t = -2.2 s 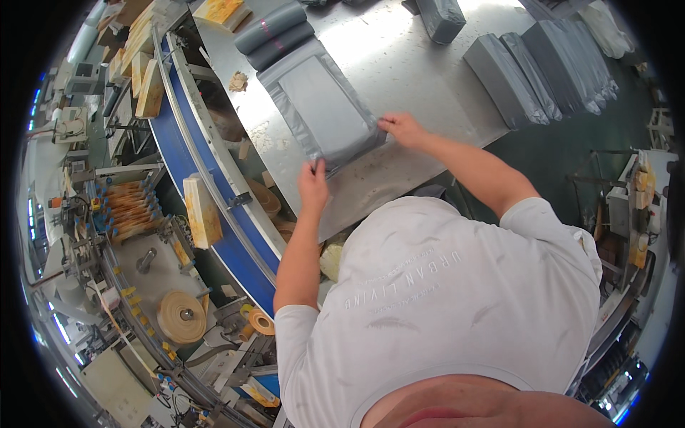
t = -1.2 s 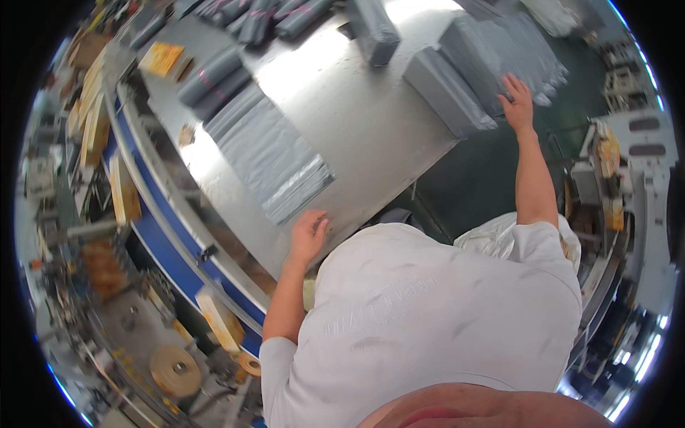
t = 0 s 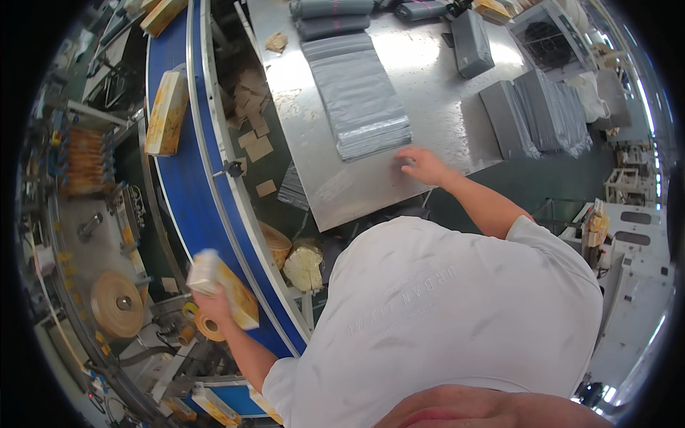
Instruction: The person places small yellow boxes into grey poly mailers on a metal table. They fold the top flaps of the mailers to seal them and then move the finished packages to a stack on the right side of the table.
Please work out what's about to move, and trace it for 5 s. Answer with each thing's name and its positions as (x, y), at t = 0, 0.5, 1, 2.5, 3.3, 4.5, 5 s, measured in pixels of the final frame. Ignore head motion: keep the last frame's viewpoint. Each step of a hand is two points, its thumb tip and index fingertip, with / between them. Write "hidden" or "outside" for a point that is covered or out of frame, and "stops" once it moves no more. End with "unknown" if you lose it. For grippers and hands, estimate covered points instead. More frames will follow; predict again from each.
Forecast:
yellow floral box: (225, 289) (377, 154) (379, 166) hidden hidden hidden hidden
grey poly mailer: (360, 102) (360, 102) (359, 71) (365, 108) (370, 116) (371, 91) (535, 107)
left hand: (219, 283)/(194, 283) (358, 142)/(333, 127) (364, 130)/(359, 114) (352, 184)/(349, 186) (358, 189)/(363, 176) (392, 144)/(372, 119) (407, 169)/(408, 163)
right hand: (404, 169)/(399, 158) (384, 153)/(384, 130) (391, 120)/(379, 96) (385, 175)/(381, 162) (481, 225)/(477, 220) (402, 115)/(396, 108) (545, 142)/(553, 127)

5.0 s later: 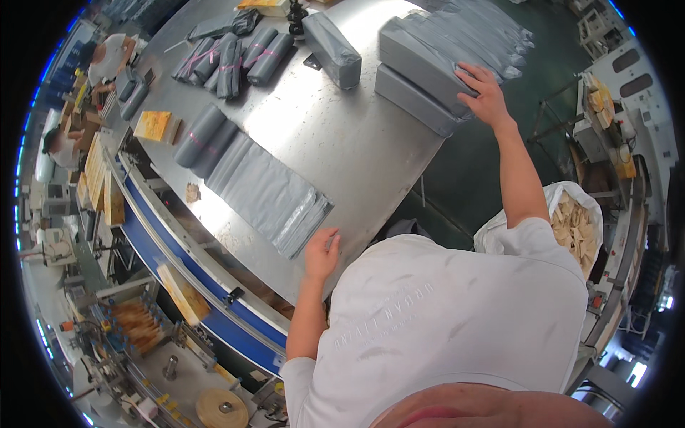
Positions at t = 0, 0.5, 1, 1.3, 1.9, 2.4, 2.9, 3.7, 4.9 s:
yellow floral box: hidden (258, 370) (226, 329) (214, 337) (310, 238) (325, 238) (319, 233) hidden hidden
grey poly mailer: (272, 197) (272, 197) (272, 197) (272, 197) (272, 197) (249, 176) (250, 192) (282, 204) (275, 204)
left hand: (338, 238)/(336, 231) (284, 323)/(279, 322) (249, 335)/(235, 340) (214, 340)/(205, 349) (283, 228)/(255, 226) (295, 216)/(275, 206) (279, 233)/(264, 232) (320, 265)/(321, 269) (306, 262)/(302, 264)
right hand: (463, 95)/(458, 72) (347, 238)/(332, 233) (358, 235)/(349, 227) (352, 236)/(348, 229) (323, 227)/(313, 209) (310, 203)/(285, 196) (306, 191)/(308, 191) (335, 257)/(330, 253) (339, 216)/(333, 215)

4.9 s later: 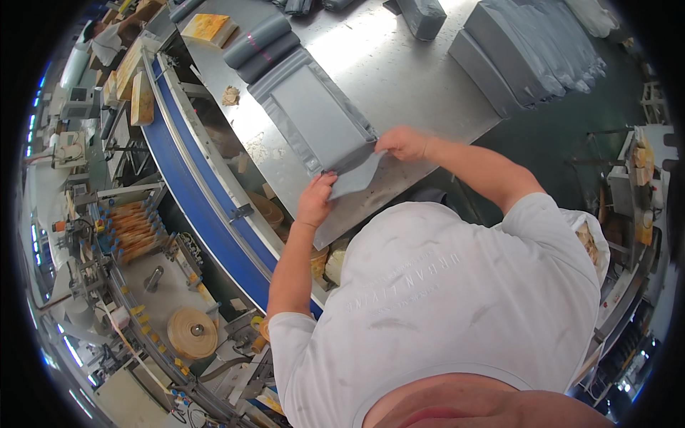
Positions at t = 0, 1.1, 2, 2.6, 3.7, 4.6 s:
grey poly mailer: (319, 123) (477, 74) stops
yellow floral box: hidden hidden (285, 318) (352, 167) (352, 171) hidden
grey poly mailer: hidden (307, 118) (307, 118) (307, 118) (293, 99) (326, 126)
left hand: (335, 190)/(330, 191) (349, 206)/(349, 200) (285, 309)/(272, 314) (327, 157)/(311, 146) (299, 150)/(296, 149) (341, 198)/(340, 196)
right hand: (383, 154)/(377, 151) (488, 111)/(491, 93) (397, 163)/(393, 149) (356, 169)/(352, 138) (351, 124)/(353, 123) (341, 199)/(341, 194)

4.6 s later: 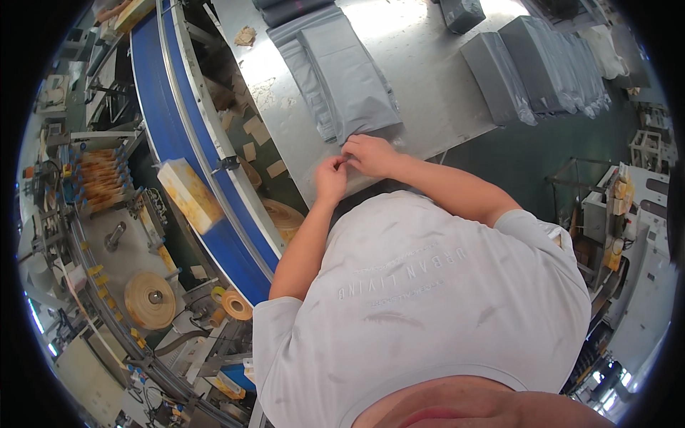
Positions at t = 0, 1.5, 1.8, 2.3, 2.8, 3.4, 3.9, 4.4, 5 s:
grey poly mailer: (348, 83) (338, 68) (433, 56) (516, 66) (516, 66) (516, 66) (516, 66) (516, 66) hidden
yellow floral box: hidden hidden hidden (262, 312) (248, 275) (333, 125) (382, 131) (375, 128) (374, 148)
grey poly mailer: hidden hidden (338, 71) (338, 71) (338, 71) (338, 71) (326, 51) (320, 57) (342, 75)
left hand: (344, 162)/(343, 160) (355, 120)/(336, 111) (438, 146)/(443, 122) (326, 179)/(322, 174) (261, 274)/(243, 271) (315, 128)/(309, 120) (331, 93)/(302, 76) (345, 106)/(328, 105) (341, 137)/(338, 137)
right hand: (350, 160)/(350, 155) (371, 102)/(382, 81) (489, 86)/(484, 72) (459, 93)/(455, 77) (400, 142)/(389, 133) (365, 130)/(361, 100) (380, 96)/(365, 82) (382, 99)/(367, 83) (406, 137)/(408, 137)

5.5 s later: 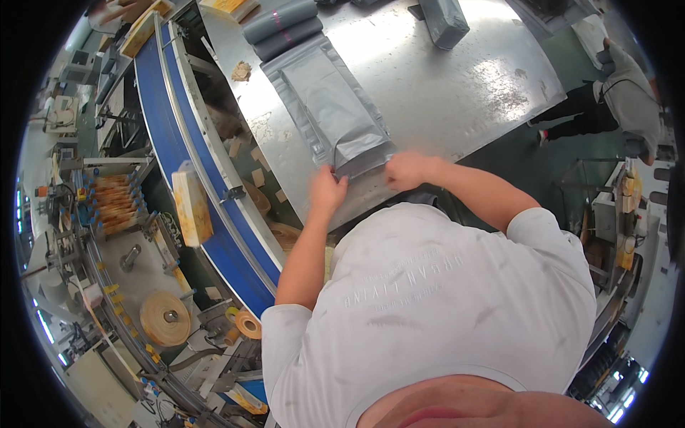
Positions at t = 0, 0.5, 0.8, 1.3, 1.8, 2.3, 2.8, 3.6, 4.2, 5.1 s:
grey poly mailer: (330, 107) (326, 113) (326, 115) (328, 118) (323, 105) (326, 101) (366, 106) (493, 93) stops
yellow floral box: hidden hidden hidden hidden hidden hidden hidden (283, 324) (202, 246) (367, 161)
grey poly mailer: hidden hidden hidden hidden hidden hidden (315, 117) (315, 117) (315, 117) (313, 75)
left hand: (340, 175)/(334, 174) (337, 189)/(339, 188) (348, 187)/(348, 187) (349, 207)/(349, 205) (336, 183)/(337, 177) (309, 151)/(307, 150) (394, 176)/(388, 151) (283, 313)/(263, 313) (180, 270)/(156, 258) (355, 123)/(330, 105)
right hand: (393, 178)/(393, 173) (342, 190)/(341, 186) (391, 187)/(393, 183) (477, 198)/(478, 197) (396, 143)/(388, 144) (361, 113)/(366, 104) (419, 114)/(408, 114) (422, 162)/(423, 138) (378, 166)/(371, 147) (379, 125)/(356, 104)

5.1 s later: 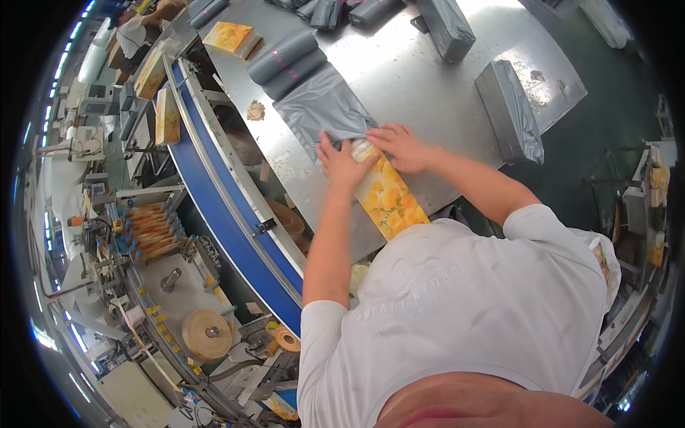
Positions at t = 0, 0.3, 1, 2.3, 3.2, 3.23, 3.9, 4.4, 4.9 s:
grey poly mailer: (324, 112) (322, 125) (343, 150) (337, 152) (347, 136) (358, 133) (501, 105) (504, 112) (504, 112)
yellow floral box: hidden hidden hidden hidden hidden hidden (295, 342) (277, 314) (243, 269)
left hand: (371, 157)/(345, 139) (360, 182)/(350, 171) (360, 214)/(357, 213) (357, 220)/(361, 213) (380, 192)/(356, 172) (390, 196)/(371, 172) (363, 231)/(361, 224) (292, 309)/(275, 308) (264, 245)/(231, 234)
right hand: (395, 156)/(370, 138) (385, 143)/(376, 131) (420, 196)/(423, 195) (412, 180)/(392, 188) (379, 151)/(380, 133) (396, 149)/(395, 130) (509, 122)/(515, 100) (438, 175)/(431, 154) (390, 204)/(383, 179)

